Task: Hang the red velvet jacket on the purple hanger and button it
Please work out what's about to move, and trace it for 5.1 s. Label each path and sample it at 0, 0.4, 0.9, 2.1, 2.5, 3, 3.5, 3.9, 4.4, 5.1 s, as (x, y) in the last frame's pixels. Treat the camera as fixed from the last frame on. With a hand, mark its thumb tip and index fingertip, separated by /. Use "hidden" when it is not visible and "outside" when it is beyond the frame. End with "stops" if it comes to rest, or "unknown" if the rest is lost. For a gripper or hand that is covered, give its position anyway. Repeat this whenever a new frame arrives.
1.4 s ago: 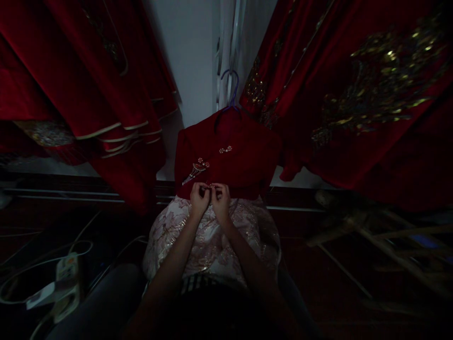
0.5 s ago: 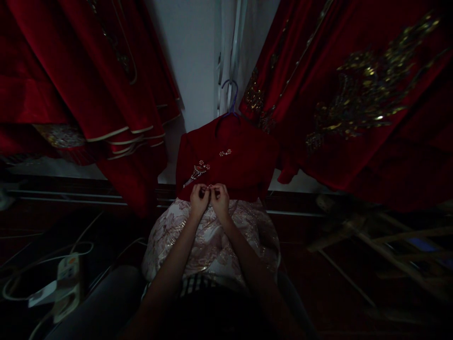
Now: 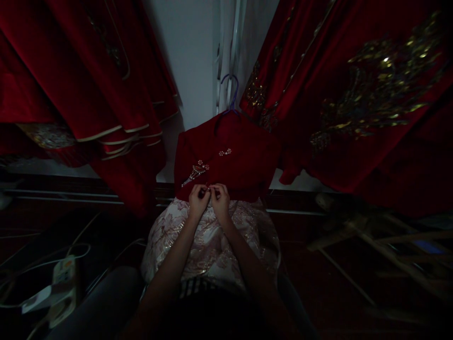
red velvet jacket: (226, 161) (225, 162) (225, 162) (225, 162) (226, 161) (227, 161) (232, 162) (234, 162) (226, 146) (230, 141)
left hand: (208, 191)/(208, 190) (207, 191)/(206, 189) (208, 190)/(206, 188) (210, 190)/(208, 190) (204, 169)/(205, 169) (206, 166)/(206, 168) (227, 157)/(226, 152) (228, 152)/(229, 151) (211, 145)/(203, 127) (217, 160)/(199, 133)
right hand: (214, 189)/(211, 188) (215, 189)/(213, 187) (218, 191)/(217, 189) (213, 193)/(213, 185) (217, 191)/(218, 187) (217, 192)/(218, 188) (218, 195)/(221, 193) (214, 192)/(221, 188) (230, 141)/(238, 140) (267, 138)/(264, 136)

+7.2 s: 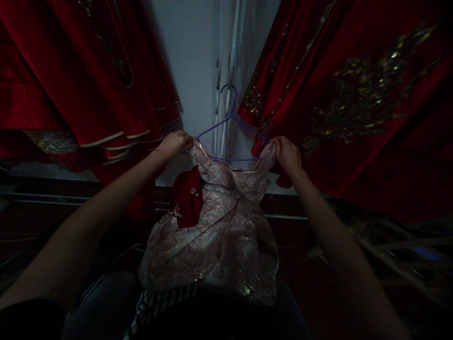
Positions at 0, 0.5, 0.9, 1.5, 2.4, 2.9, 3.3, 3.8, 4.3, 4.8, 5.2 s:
left hand: (190, 143)/(189, 143) (209, 164)/(208, 165) (226, 178)/(225, 176) (223, 180)/(224, 178) (241, 178)/(242, 179) (189, 145)/(192, 147) (179, 157)/(181, 157) (182, 147)/(184, 149) (178, 158)/(180, 157) (179, 152)/(182, 152) (193, 139)/(194, 140)
right hand: (278, 142)/(275, 141) (272, 162)/(271, 164) (286, 151)/(285, 152) (293, 150)/(290, 150) (279, 135)/(274, 135) (274, 136)/(270, 138) (272, 136)/(273, 138) (271, 136)/(276, 139) stops

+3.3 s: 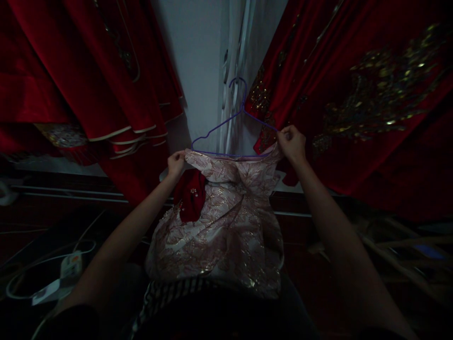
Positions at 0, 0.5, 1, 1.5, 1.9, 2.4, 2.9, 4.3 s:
red velvet jacket: (190, 195) (190, 195) (190, 195) (190, 195) (190, 195) (189, 196) (184, 163) (221, 146)
left hand: (185, 153)/(187, 153) (189, 143)/(190, 145) (184, 153)/(186, 153) (185, 148)/(188, 148) (200, 135)/(201, 136) (193, 177)/(192, 174) (198, 118)/(194, 122) (205, 138)/(200, 139)
right hand: (280, 132)/(281, 135) (279, 133)/(283, 136) (278, 133)/(283, 135) (278, 132)/(283, 136) (277, 131)/(282, 139) (274, 132)/(279, 139) (275, 134)/(277, 141) (254, 130)/(261, 126)

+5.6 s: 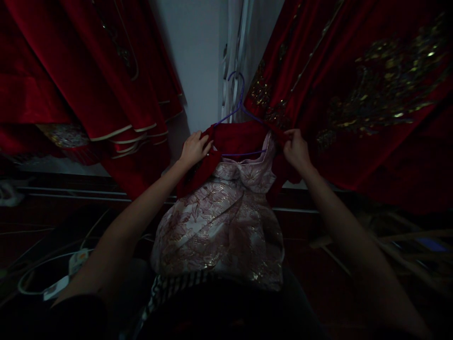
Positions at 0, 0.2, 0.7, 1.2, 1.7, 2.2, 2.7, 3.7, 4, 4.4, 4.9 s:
red velvet jacket: (232, 144) (231, 143) (230, 145) (233, 142) (232, 154) stops
left hand: (212, 143)/(208, 143) (212, 143)/(208, 143) (215, 144)/(211, 143) (200, 128)/(201, 134) (235, 138)/(235, 143) (234, 156)/(228, 152) (233, 156)/(230, 153) (234, 157)/(234, 156) (233, 158)/(233, 158) (237, 157)/(237, 155) (245, 181)/(244, 179)
right hand: (286, 143)/(283, 133) (274, 144)/(276, 136) (245, 127)/(244, 132) (263, 149)/(265, 150) (234, 155)/(237, 151) (240, 158)/(242, 151) (237, 153)/(241, 149) (236, 153)/(237, 146) (236, 155)/(237, 147) (237, 153)/(240, 145) (248, 173)/(251, 164)

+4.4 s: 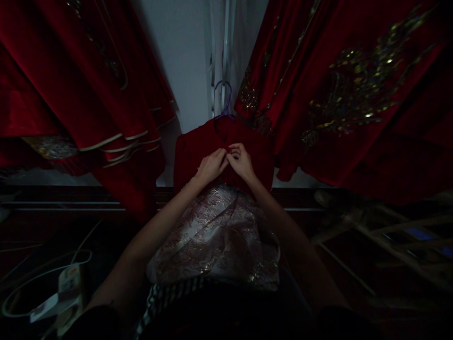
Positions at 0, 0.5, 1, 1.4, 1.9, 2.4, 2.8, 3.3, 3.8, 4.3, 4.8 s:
left hand: (228, 160)/(228, 158) (237, 183)/(237, 181) (246, 193)/(244, 181) (251, 220)/(251, 203) (220, 182)/(216, 172) (223, 193)/(225, 181) (204, 171)/(199, 165) (200, 165)/(199, 164) (203, 167)/(201, 165) (200, 170)/(202, 167) (203, 189)/(197, 183)
right hand: (228, 156)/(231, 149) (240, 175)/(242, 166) (251, 168)/(248, 161) (257, 171)/(258, 167) (231, 183)/(231, 173) (228, 186)/(233, 178) (225, 182)/(226, 175) (205, 168)/(205, 165) (205, 165)/(203, 162) (208, 166)/(205, 164) (227, 190)/(227, 183)

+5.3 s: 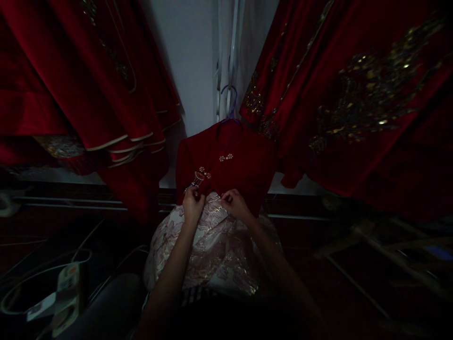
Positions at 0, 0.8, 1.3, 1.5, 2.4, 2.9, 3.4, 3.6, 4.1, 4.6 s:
left hand: (201, 194)/(198, 189) (211, 199)/(207, 197) (210, 202)/(207, 198) (211, 202)/(208, 198) stops
right hand: (222, 201)/(224, 198) (214, 197)/(217, 192) stops

